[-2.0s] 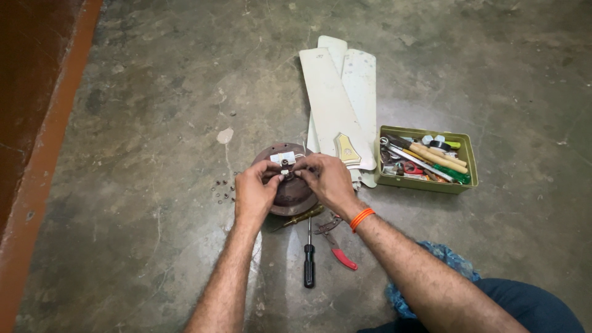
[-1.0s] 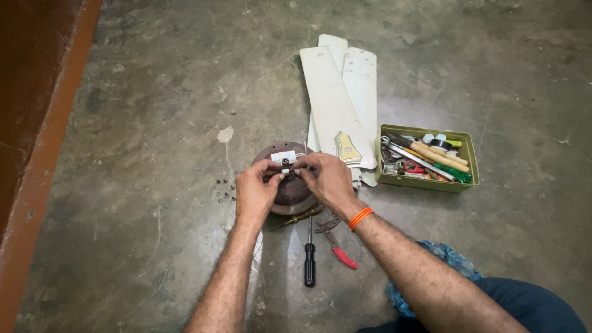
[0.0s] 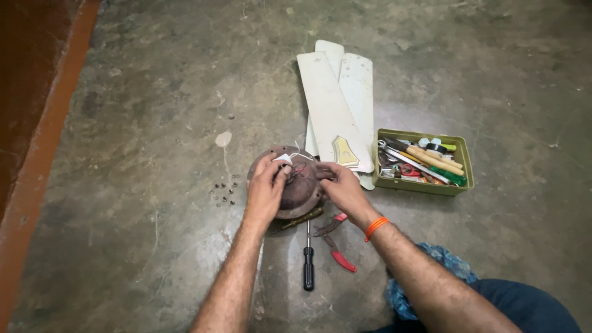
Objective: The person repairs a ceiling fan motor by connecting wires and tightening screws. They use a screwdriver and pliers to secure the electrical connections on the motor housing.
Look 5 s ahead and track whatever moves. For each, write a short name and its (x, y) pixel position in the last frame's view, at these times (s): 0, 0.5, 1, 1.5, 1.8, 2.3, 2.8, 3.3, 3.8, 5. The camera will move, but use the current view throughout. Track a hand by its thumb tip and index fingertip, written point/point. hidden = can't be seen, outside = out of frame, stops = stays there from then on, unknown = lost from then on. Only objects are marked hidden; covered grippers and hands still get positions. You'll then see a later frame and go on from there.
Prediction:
yellow tester screwdriver: (303, 218) (303, 218) (303, 218) (303, 218) (297, 225) (325, 206) (303, 165) (302, 164) (303, 165) (287, 172)
left hand: (287, 169)/(286, 161) (286, 170)/(285, 162) (267, 161)/(272, 163) (261, 159)/(271, 166) (271, 160)/(278, 166) (269, 158)/(276, 164) (268, 158)/(276, 164) (271, 157)/(278, 164) stops
right hand: (323, 181)/(317, 162) (318, 185)/(326, 170) (316, 182)/(322, 170) (316, 197)/(314, 185) (307, 230)/(304, 206) (340, 205)/(332, 198) (308, 172)/(309, 159) (310, 169)/(315, 158) (310, 171)/(313, 159) (294, 184)/(291, 169)

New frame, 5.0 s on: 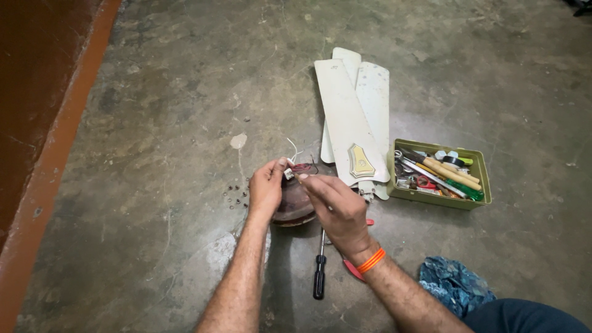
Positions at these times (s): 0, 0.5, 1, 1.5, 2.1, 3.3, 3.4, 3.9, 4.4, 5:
right hand: (306, 187)/(304, 173) (304, 193)/(302, 173) (305, 193)/(299, 175) (309, 191)/(301, 171) (303, 193)/(297, 173) (307, 188)/(304, 170) (309, 193)/(306, 172) (304, 194)/(303, 172) (301, 192)/(299, 177) (317, 180)/(320, 158)

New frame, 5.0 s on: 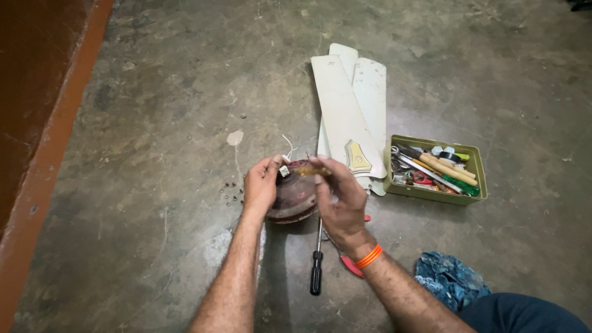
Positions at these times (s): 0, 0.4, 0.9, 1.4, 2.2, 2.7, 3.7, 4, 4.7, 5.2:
yellow tester screwdriver: (310, 171) (312, 168) (312, 170) (317, 187) (313, 191) (315, 188) (314, 186) (315, 189) (310, 186) (306, 183)
left hand: (279, 156)/(286, 163) (280, 157)/(286, 164) (281, 157)/(288, 164) (284, 160)/(287, 161) stops
right hand: (316, 177)/(319, 154) (320, 173)/(324, 151) (316, 176)/(319, 154) (324, 192)/(328, 186) (322, 188)/(310, 184) (320, 191)/(316, 178) (318, 188)/(314, 177) (312, 194)/(307, 177) (312, 191)/(310, 184) (311, 193)/(306, 178)

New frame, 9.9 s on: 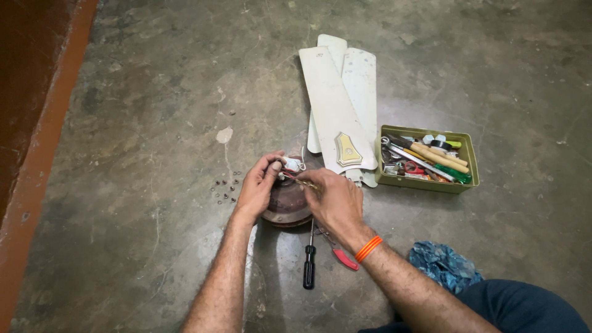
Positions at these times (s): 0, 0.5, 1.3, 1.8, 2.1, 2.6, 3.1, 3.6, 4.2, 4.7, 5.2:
yellow tester screwdriver: (307, 184) (304, 183) (305, 179) (319, 180) (320, 183) (303, 177) (301, 176) (301, 177) (309, 187) (340, 166) (325, 173)
right hand: (304, 187)/(301, 176) (303, 186)/(301, 178) (306, 183)/(301, 176) (316, 186)/(309, 173) (310, 186)/(313, 175) (294, 182)/(301, 173) (293, 180)/(296, 175) (294, 180)/(297, 175) (300, 181)/(300, 173) (329, 165)/(328, 155) (314, 175)/(314, 167)

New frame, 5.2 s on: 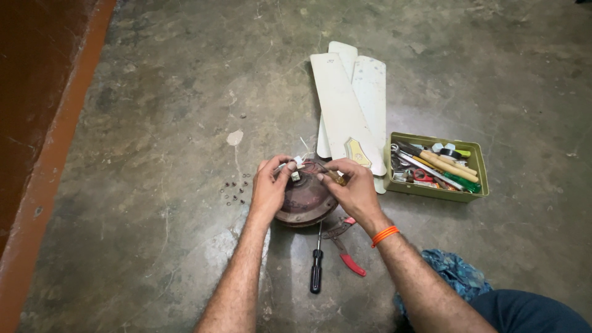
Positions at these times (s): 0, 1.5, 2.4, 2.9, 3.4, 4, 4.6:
yellow tester screwdriver: (333, 175) (339, 171) (340, 183) (340, 186) (357, 161) (342, 167) (352, 166)
left hand: (293, 165)/(290, 160) (294, 166)/(291, 161) (297, 171)/(294, 165) (299, 172)/(296, 164) (300, 177)/(296, 169) (302, 178)/(297, 167) (329, 197)/(323, 183)
right hand: (322, 177)/(322, 169) (324, 171)/(324, 165) (323, 184)/(329, 168) (324, 188)/(328, 170) (341, 166)/(338, 158) (328, 173)/(326, 167) (339, 173)/(335, 170)

